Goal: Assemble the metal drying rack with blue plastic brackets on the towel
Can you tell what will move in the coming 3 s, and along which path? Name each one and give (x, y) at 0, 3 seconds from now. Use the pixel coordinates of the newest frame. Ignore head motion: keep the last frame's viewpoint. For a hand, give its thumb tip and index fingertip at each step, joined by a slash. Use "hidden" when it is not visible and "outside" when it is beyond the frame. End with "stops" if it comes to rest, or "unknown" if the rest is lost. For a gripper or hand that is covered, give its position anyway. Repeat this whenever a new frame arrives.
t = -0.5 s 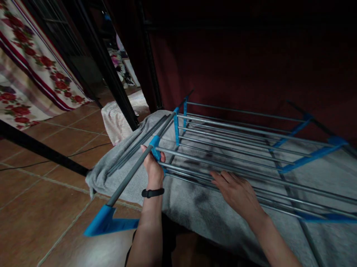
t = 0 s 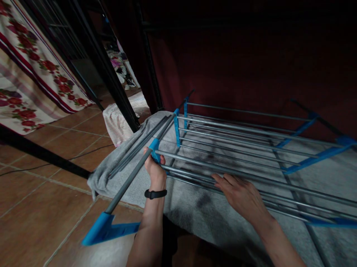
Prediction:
left hand: (148, 148)/(153, 155) (149, 149)/(160, 154)
right hand: (218, 186)/(212, 176) (222, 182)/(219, 172)

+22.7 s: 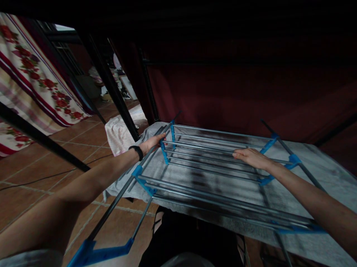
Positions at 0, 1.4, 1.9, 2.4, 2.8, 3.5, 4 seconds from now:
metal crossbar rod: (212, 148) (212, 148) (211, 148) (206, 147) (211, 146) (202, 147) (203, 147)
right hand: (233, 155)/(238, 161) (232, 156)/(235, 157) (232, 156)/(235, 158) (236, 156)/(232, 147) (307, 145)/(298, 147) (292, 153)/(284, 156) (291, 153)/(283, 156)

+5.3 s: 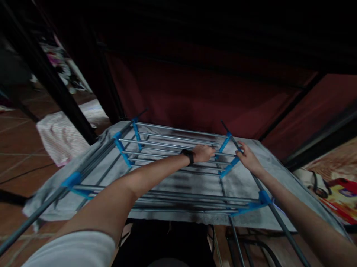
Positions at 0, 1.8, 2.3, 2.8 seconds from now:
metal crossbar rod: (176, 147) (184, 149) stops
left hand: (214, 154)/(212, 155) (126, 136)/(124, 140) (127, 141)/(124, 140) (125, 142)/(124, 140)

